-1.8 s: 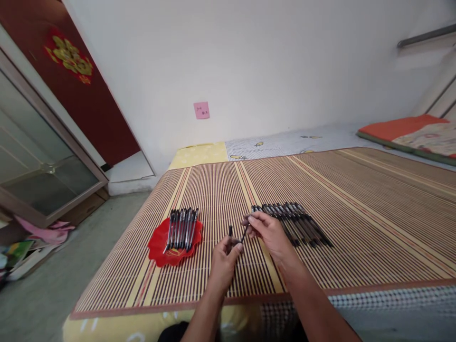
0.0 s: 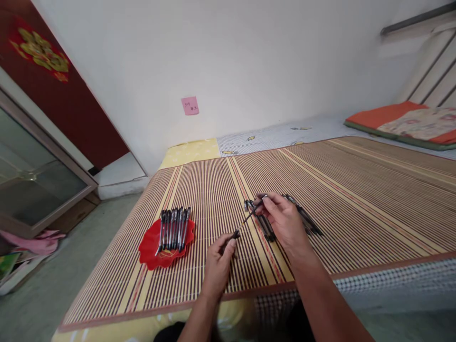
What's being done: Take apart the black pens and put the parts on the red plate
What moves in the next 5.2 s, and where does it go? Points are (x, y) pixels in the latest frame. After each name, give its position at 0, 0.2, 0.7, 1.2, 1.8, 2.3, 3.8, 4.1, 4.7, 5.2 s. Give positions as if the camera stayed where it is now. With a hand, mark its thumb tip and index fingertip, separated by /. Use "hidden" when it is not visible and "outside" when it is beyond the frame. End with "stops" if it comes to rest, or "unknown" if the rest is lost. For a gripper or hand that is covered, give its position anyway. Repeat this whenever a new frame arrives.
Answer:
black pen barrel: (229, 242) (232, 243) (230, 246) (230, 247) (231, 245) (231, 249) (220, 237) (222, 237) (222, 237) (228, 240)
black and clear pen cap: hidden hidden hidden hidden hidden hidden hidden hidden (238, 220) (245, 209)
left hand: (235, 240)/(240, 235) (238, 242)/(243, 239) (231, 237)/(236, 237) (234, 239)/(235, 238) (236, 240)/(236, 240) (238, 241)/(236, 241) (226, 236)/(223, 240) (226, 235)/(223, 239) (228, 236)/(226, 236) (232, 237)/(234, 237)
right hand: (263, 197)/(259, 196) (261, 199)/(256, 196) (233, 224)/(228, 224) (232, 222)/(233, 224) (235, 223)/(233, 223) (234, 225)/(235, 228) (232, 220)/(230, 217) (240, 220)/(244, 210) (239, 225)/(239, 222) (243, 212)/(245, 211)

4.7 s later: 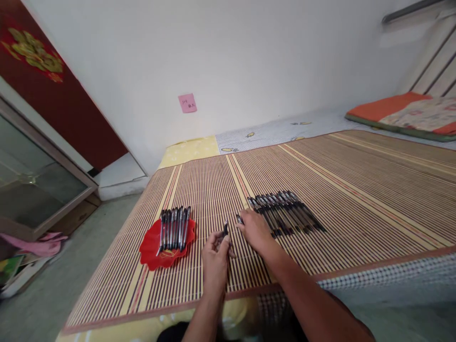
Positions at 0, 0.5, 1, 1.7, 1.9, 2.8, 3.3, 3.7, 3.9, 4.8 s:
black pen barrel: (223, 237) (230, 239) (231, 238) (234, 240) (235, 242) (159, 231) stops
black and clear pen cap: (239, 219) (246, 207) (236, 219) (235, 226) (235, 225) (158, 216) (157, 220) stops
left hand: (229, 235)/(227, 235) (234, 236)/(235, 235) (236, 238)/(232, 233) (241, 243)/(237, 243) (237, 246)/(238, 247) (157, 231)/(158, 230) (156, 232)/(156, 229) (159, 236)/(158, 232) (189, 233)/(187, 228) (228, 227)/(228, 229)
right hand: (240, 223)/(240, 220) (244, 210)/(246, 209) (236, 221)/(235, 217) (235, 229)/(236, 225) (233, 231)/(233, 225) (244, 217)/(243, 216) (245, 216)/(243, 216) (239, 220)/(236, 220) (225, 239)/(224, 238) (258, 223)/(259, 225)

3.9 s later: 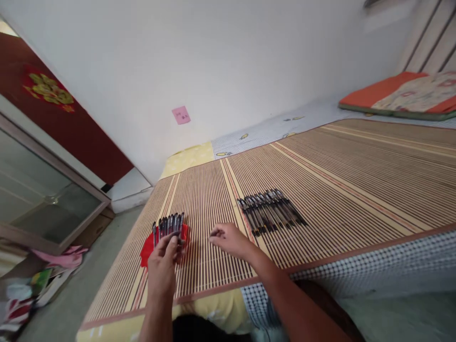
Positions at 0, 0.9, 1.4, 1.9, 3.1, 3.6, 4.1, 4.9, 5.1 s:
black pen barrel: hidden (246, 217) (220, 233) (209, 236) (209, 235) (195, 231) (192, 229) (202, 227) (208, 228)
thin pen ink refill: hidden hidden hidden hidden (245, 219) (216, 228) (211, 234) (215, 228) (216, 229)
left hand: (176, 237)/(176, 234) (215, 230)/(216, 231) (220, 230)/(224, 237) (212, 227)/(218, 231) (212, 228)/(217, 232) (203, 226)/(204, 227) (204, 226)/(203, 231) (213, 231)/(214, 228) (217, 231)/(219, 229)
right hand: (210, 240)/(210, 240) (246, 223)/(248, 225) (225, 233)/(227, 237) (248, 218)/(249, 220) (248, 224)/(249, 226) (223, 233)/(223, 234) (216, 238)/(217, 239) (212, 235)/(218, 229) (216, 224)/(216, 221)

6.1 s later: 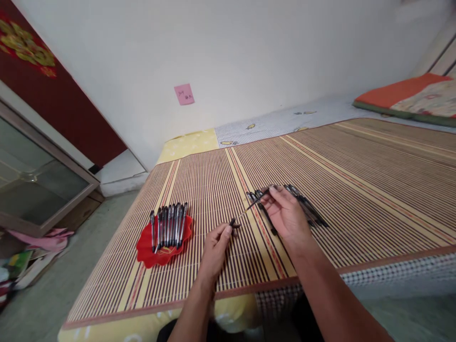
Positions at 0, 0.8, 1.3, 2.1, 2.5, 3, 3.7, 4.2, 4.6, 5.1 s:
black pen barrel: (230, 229) (233, 231) (233, 236) (232, 242) (233, 244) (234, 244) (234, 243) (234, 244) (233, 244) (224, 240)
thin pen ink refill: (256, 201) (254, 202) (243, 210) hidden hidden hidden hidden hidden hidden hidden
left hand: (231, 226)/(239, 230) (234, 227)/(240, 234) (235, 227)/(239, 225) (234, 227)/(237, 233) (235, 229)/(238, 234) (239, 232)/(236, 234) (241, 231)/(236, 235) (240, 231)/(235, 235) (240, 230)/(234, 236) (227, 223)/(223, 230)
right hand: (270, 188)/(273, 189) (267, 189)/(271, 188) (243, 206)/(244, 204) (236, 215)/(236, 215) (236, 218)/(237, 216) (235, 216)/(235, 216) (235, 215)/(236, 217) (235, 217)/(235, 218) (231, 217)/(237, 221) (244, 211)/(245, 200)

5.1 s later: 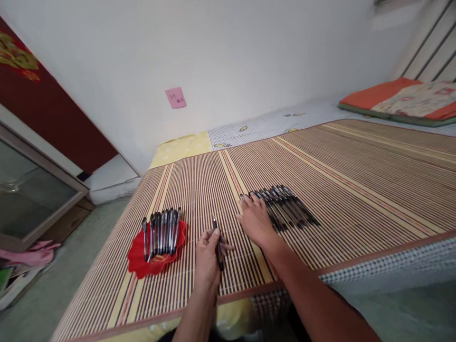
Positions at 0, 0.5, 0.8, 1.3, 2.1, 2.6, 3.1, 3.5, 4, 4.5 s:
black pen barrel: (218, 245) (217, 244) (217, 243) (224, 241) (225, 237) (227, 236) (229, 241) (143, 244) (142, 238) (143, 236)
black and clear pen cap: (242, 198) (237, 203) (232, 218) (236, 202) (224, 219) (226, 221) (229, 222) (143, 229) stops
left hand: (221, 228)/(217, 234) (219, 228)/(216, 234) (219, 228)/(216, 234) (225, 229)/(228, 233) (231, 235)/(227, 234) (230, 235)/(224, 234) (232, 253)/(229, 253) (144, 245)/(145, 247) stops
right hand: (238, 214)/(239, 203) (243, 207)/(237, 203) (234, 219)/(235, 218) (235, 204)/(235, 203) (226, 223)/(225, 222) (224, 222)/(228, 224) (228, 221)/(227, 220) (233, 230)/(230, 230) (231, 233)/(228, 233) (231, 232)/(228, 234)

